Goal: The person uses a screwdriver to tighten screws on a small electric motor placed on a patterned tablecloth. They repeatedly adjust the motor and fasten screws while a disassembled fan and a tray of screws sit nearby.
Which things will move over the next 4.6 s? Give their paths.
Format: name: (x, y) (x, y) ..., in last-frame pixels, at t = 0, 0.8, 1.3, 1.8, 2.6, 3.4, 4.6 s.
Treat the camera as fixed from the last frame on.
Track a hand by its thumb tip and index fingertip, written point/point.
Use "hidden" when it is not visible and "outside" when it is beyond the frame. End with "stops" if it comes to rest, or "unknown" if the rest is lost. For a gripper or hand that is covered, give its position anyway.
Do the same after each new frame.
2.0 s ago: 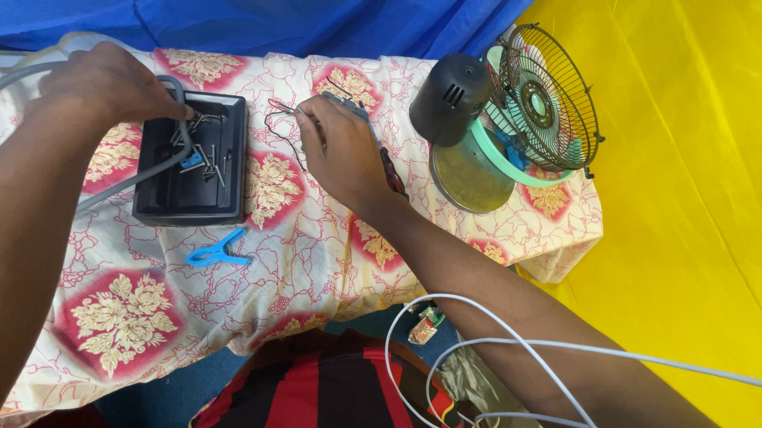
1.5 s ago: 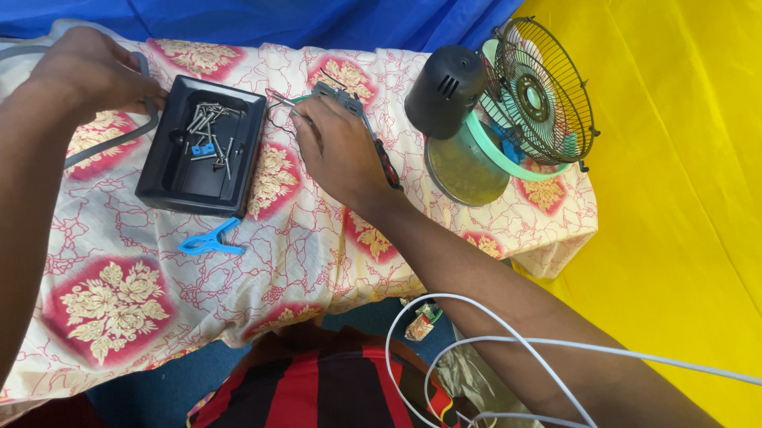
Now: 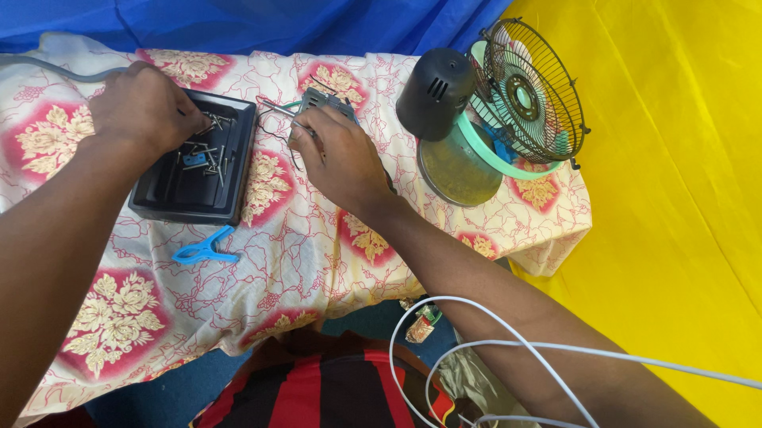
small metal electric motor: (326, 111) (322, 127) (320, 126) (324, 124) (326, 121) (327, 115) (316, 115)
left hand: (207, 129)/(191, 117) (204, 109)/(188, 102) (287, 105)/(284, 95) (298, 123)/(297, 115) (300, 125)/(302, 111) (319, 143)/(316, 139) (329, 114)/(341, 96)
right hand: (297, 133)/(300, 133) (372, 126)/(372, 119) (349, 134)/(351, 129) (338, 142)/(337, 133) (335, 150)/(347, 126) (341, 145)/(353, 97) (356, 117)/(354, 114)

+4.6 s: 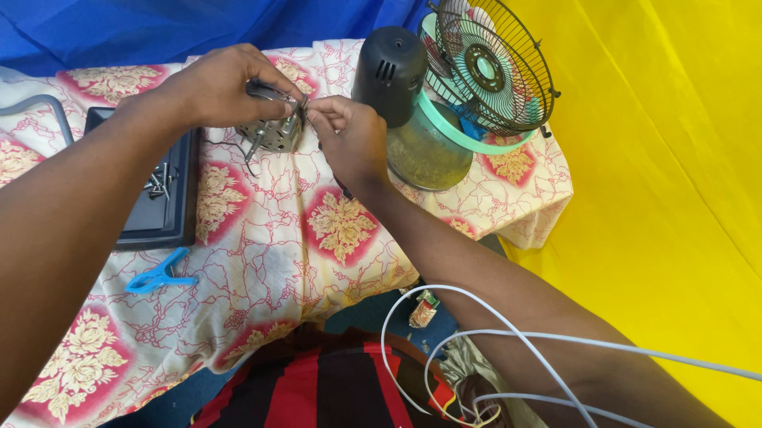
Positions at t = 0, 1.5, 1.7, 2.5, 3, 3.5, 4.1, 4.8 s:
small metal electric motor: (273, 120) (288, 118) (288, 118) (289, 120) stops
left hand: (285, 118)/(294, 97) (299, 90)/(288, 82) (299, 90)/(290, 81) (303, 94)/(290, 87) stops
right hand: (312, 116)/(310, 113) (316, 101)/(320, 102) (314, 100)/(318, 99) (314, 101)/(315, 99) (312, 105)/(312, 91) (313, 101)/(315, 98) (313, 101)/(314, 105) (312, 98)/(316, 104)

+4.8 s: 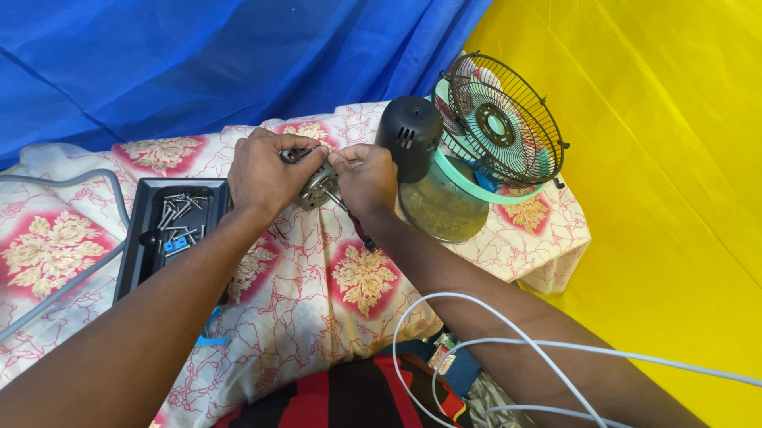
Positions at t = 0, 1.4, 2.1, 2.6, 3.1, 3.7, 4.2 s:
small metal electric motor: (313, 181) (314, 182) (312, 181) (315, 178) (315, 174) (309, 162) (307, 160)
red and black screwdriver: (360, 229) (360, 229) hidden hidden hidden hidden (353, 197)
left hand: (326, 155)/(312, 145) (323, 156)/(311, 146) (324, 155)/(311, 146) (321, 154)/(310, 142) (317, 149)/(308, 142) (331, 157)/(279, 119) (330, 190)/(291, 132)
right hand: (333, 157)/(337, 161) (331, 160)/(334, 161) (339, 170)/(334, 160) (348, 188)/(336, 152) (357, 185)/(344, 146) (345, 194)/(358, 183) (352, 198)/(367, 191)

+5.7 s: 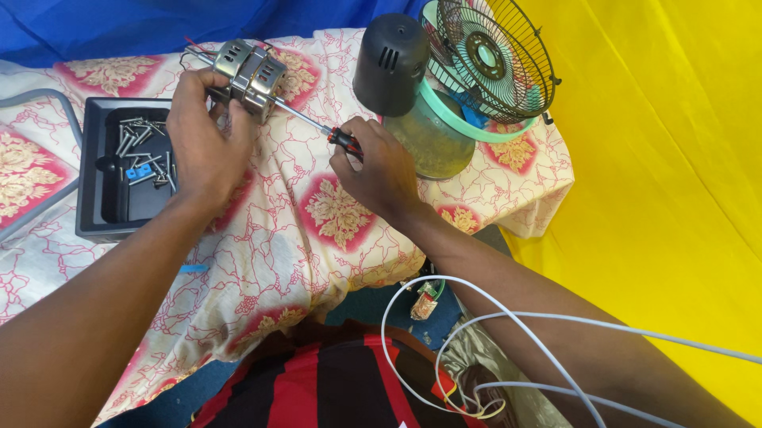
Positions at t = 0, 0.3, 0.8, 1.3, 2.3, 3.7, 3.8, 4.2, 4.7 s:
left hand: (236, 101)/(220, 81) (248, 100)/(227, 80) (244, 102)/(230, 89) (247, 100)/(235, 83) (244, 102)/(231, 85) (251, 109)/(234, 91) (251, 110)/(234, 91) (252, 113)/(235, 94) (251, 113)/(235, 98)
right hand: (338, 150)/(343, 139) (334, 149)/(338, 138) (330, 162)/(336, 137) (334, 143)/(339, 137) (338, 136)/(337, 136) (371, 138)/(370, 119) (373, 124)/(367, 126) (364, 145)/(366, 131) (358, 149)/(362, 134)

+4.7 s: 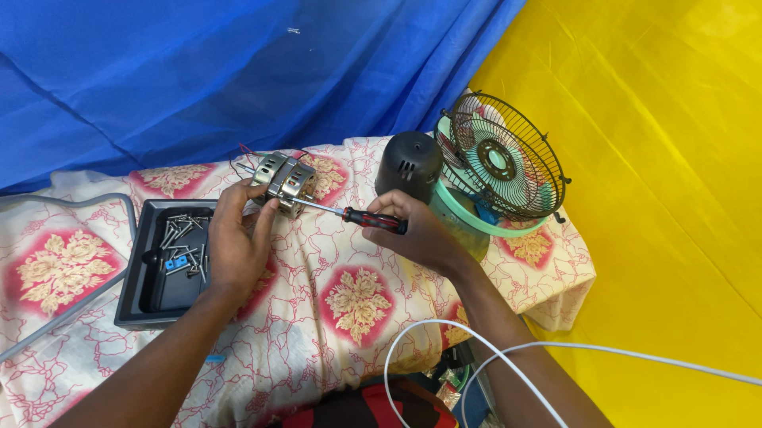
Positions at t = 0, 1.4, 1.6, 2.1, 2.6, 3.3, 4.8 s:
right hand: (367, 234)/(371, 219) (364, 215)/(370, 220) (360, 226)/(367, 215) (358, 226)/(367, 209) (362, 227)/(371, 213) (363, 212)/(373, 212) (355, 234)/(369, 212)

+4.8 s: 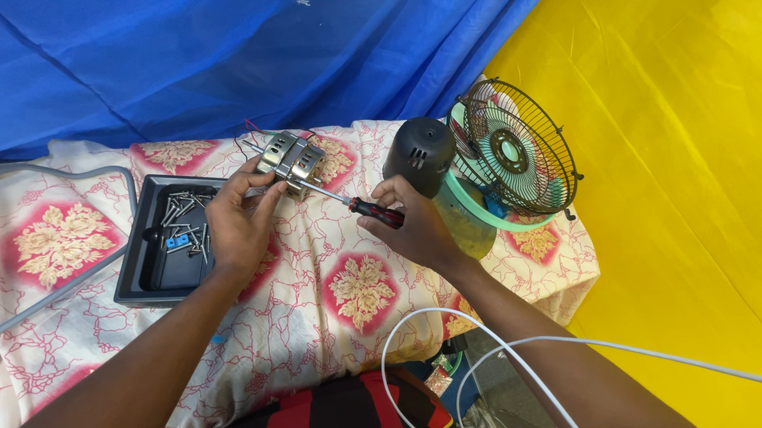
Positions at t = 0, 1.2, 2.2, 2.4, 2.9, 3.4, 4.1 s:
left hand: (281, 187)/(273, 178) (283, 187)/(275, 179) (286, 188)/(277, 162) stops
right hand: (362, 222)/(377, 200) (359, 226)/(368, 214) (368, 211)/(368, 218) (361, 220)/(374, 212) stops

